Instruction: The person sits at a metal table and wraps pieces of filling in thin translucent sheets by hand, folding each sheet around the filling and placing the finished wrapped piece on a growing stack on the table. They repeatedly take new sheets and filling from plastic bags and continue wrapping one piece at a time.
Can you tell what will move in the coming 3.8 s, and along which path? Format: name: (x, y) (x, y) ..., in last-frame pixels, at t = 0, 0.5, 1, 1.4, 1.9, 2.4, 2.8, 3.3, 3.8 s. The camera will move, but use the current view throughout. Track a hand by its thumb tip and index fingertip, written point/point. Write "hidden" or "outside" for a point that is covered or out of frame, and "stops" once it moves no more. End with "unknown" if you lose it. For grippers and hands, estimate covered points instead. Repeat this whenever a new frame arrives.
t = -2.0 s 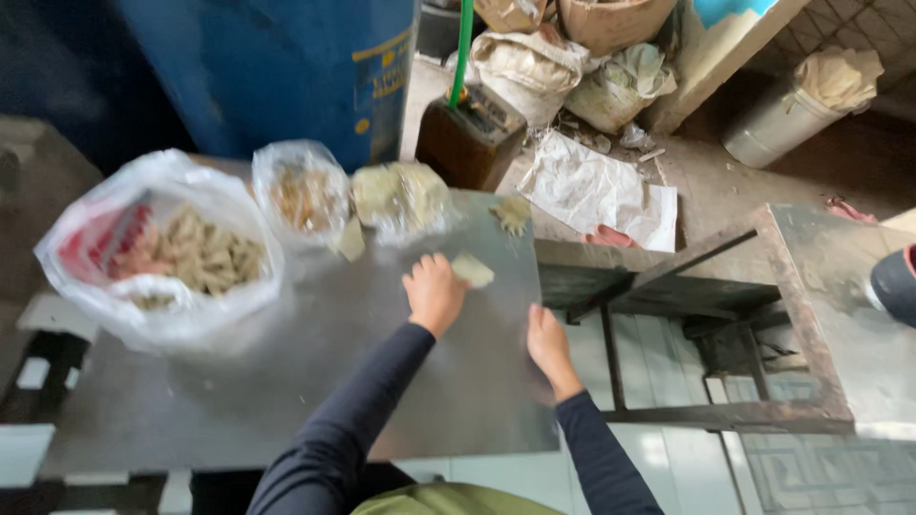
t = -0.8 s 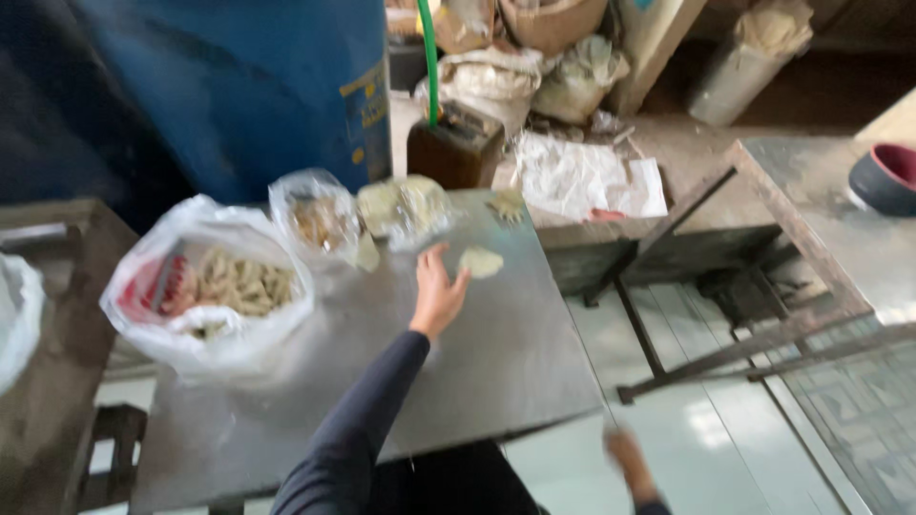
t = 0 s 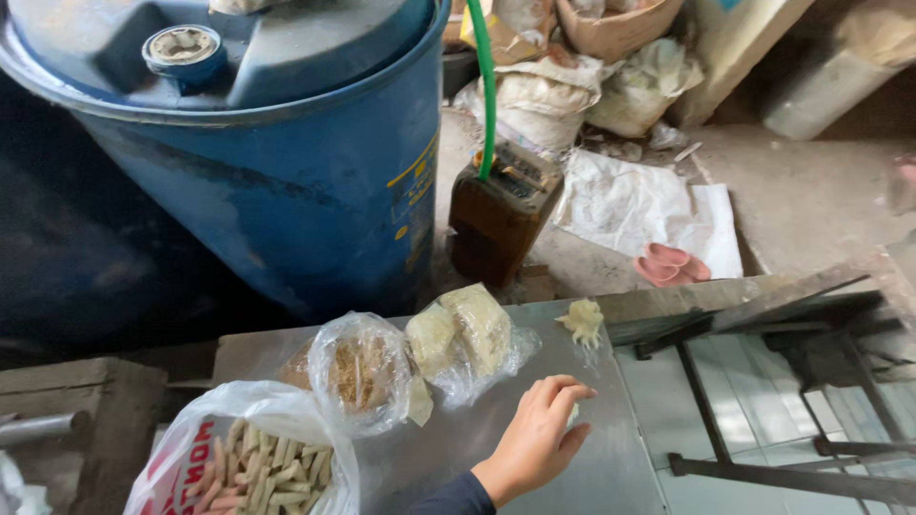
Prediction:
pale translucent pastry wrapper: (572, 412) (572, 412) (572, 412) (572, 412) (548, 365) (487, 402) (447, 455) (446, 465) (441, 465)
left hand: (583, 430)/(590, 394) (548, 431)/(550, 397) (504, 412)/(497, 393) (530, 382)/(513, 368) (545, 332)/(535, 329) (471, 371)/(462, 361) (433, 431)/(425, 425) (433, 449)/(421, 447) (426, 446)/(416, 443)
right hand: (576, 476)/(559, 468) (563, 450)/(550, 438) outside outside (545, 344)/(543, 327) (505, 385)/(502, 380) (466, 442)/(457, 439) (473, 465)/(461, 458) (470, 468)/(455, 458)

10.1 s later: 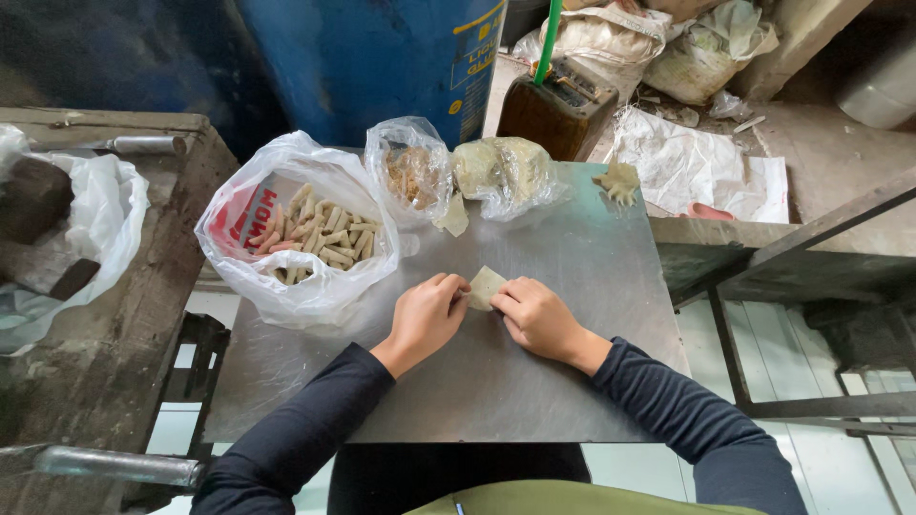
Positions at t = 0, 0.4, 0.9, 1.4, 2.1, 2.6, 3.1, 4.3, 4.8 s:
left hand: (464, 297)/(463, 290) (459, 297)/(461, 289) (459, 292)/(458, 281) (386, 213)/(391, 198) (444, 270)/(439, 255) (490, 290)/(482, 279) (473, 286)/(468, 269) (464, 291)/(465, 276) (462, 292)/(463, 277)
right hand: (506, 315)/(495, 303) (504, 315)/(494, 301) (501, 301)/(497, 288) (406, 186)/(394, 182) (420, 157)/(424, 154) (407, 144)/(401, 143) (428, 138)/(419, 149) (554, 266)/(539, 269) (543, 282)/(531, 283)

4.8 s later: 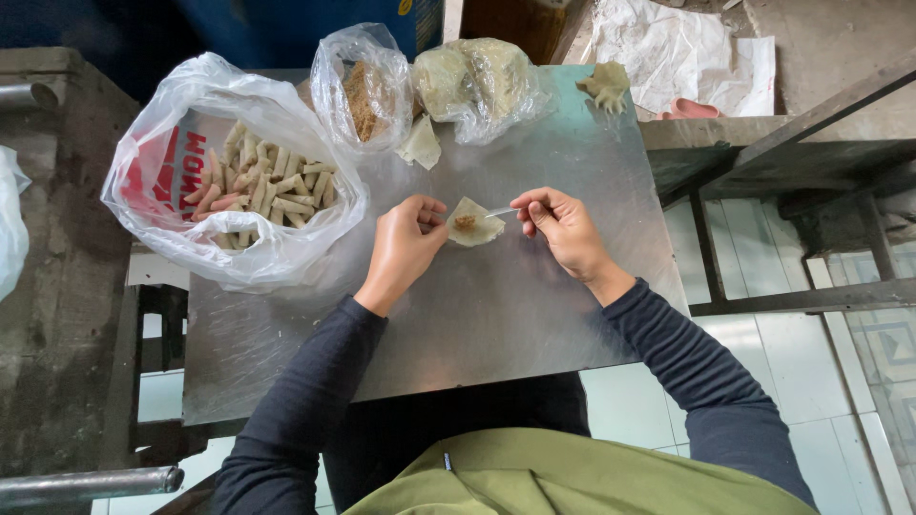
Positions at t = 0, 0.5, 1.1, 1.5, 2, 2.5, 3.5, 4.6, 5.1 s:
small clear plastic spoon: (497, 213) (498, 225) (493, 156) hidden hidden hidden hidden hidden hidden
left hand: (440, 227)/(439, 210) (442, 227)/(441, 212) (449, 231)/(452, 212) (460, 238)/(454, 228) (464, 246)/(461, 239) (459, 249)/(464, 244) (462, 240)/(461, 238) (465, 225)/(456, 224) (459, 226)/(457, 225)
right hand: (529, 205)/(515, 207) (534, 225)/(522, 228) (536, 157)/(520, 153) (426, 111)/(430, 78) (504, 235)/(512, 226) (486, 246)/(482, 226) (480, 255)/(472, 234) (476, 224)/(483, 220) (478, 225)/(483, 217)

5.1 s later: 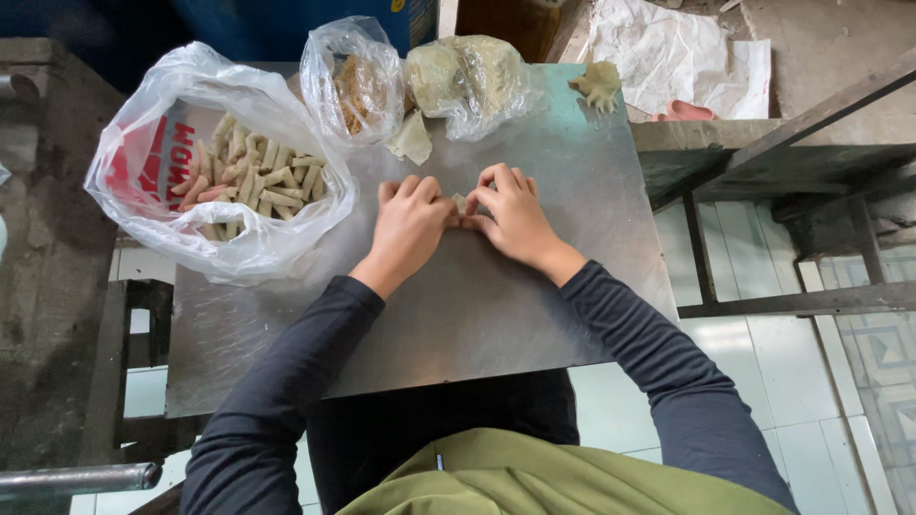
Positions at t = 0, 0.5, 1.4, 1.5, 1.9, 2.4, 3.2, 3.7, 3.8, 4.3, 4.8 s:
pale translucent pastry wrapper: (459, 209) (458, 205) (460, 180) (453, 182) (462, 162) (464, 182) (474, 192) (487, 209) (489, 213) (492, 223) (486, 231)
left hand: (450, 219)/(449, 218) (447, 207)/(449, 207) (449, 183)/(447, 165) (453, 195)/(447, 172) (465, 169)/(463, 160) (461, 178)/(468, 169) (473, 194)/(471, 168) (488, 222)/(480, 179) (490, 226)/(482, 182) (489, 233)/(487, 201) (493, 245)/(486, 218)
right hand: (470, 219)/(475, 212) (469, 214)/(472, 204) (473, 171)/(470, 158) (469, 183)/(465, 165) (474, 167)/(472, 164) (603, 132)/(598, 120) (578, 145)/(567, 124) (542, 204)/(509, 195) (554, 205)/(511, 200) (544, 236)/(527, 201) (544, 242)/(511, 230)

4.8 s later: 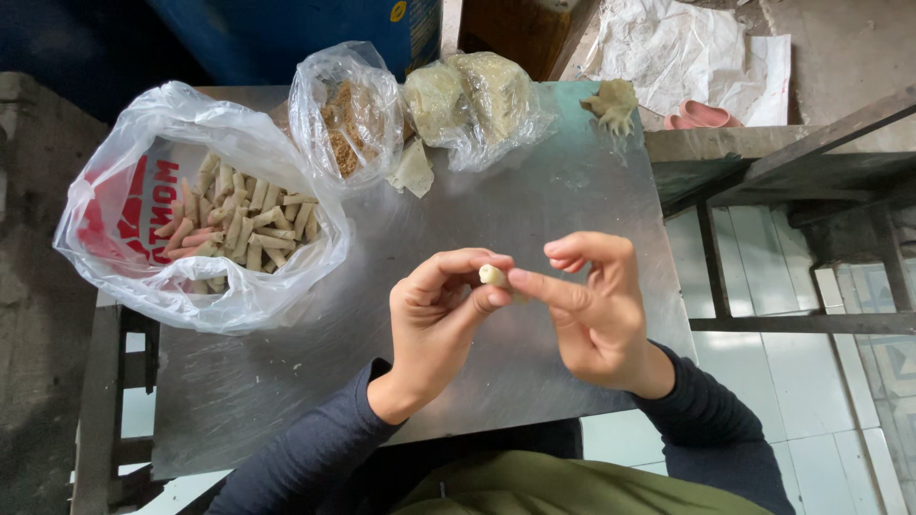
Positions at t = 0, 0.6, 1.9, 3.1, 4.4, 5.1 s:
small clear bag of brown filling: (345, 117) (345, 117) (345, 117) (345, 117) (354, 116) (351, 146)
left hand: (502, 293)/(494, 264) (505, 302)/(491, 282) (327, 284)/(301, 250) (337, 88)/(279, 64) (311, 67)/(334, 82) (339, 169)/(303, 83)
right hand: (557, 287)/(522, 281) (577, 283)/(532, 293) (503, 137)/(487, 107) (410, 102)/(427, 94) (382, 47)/(378, 50) (414, 138)/(398, 92)

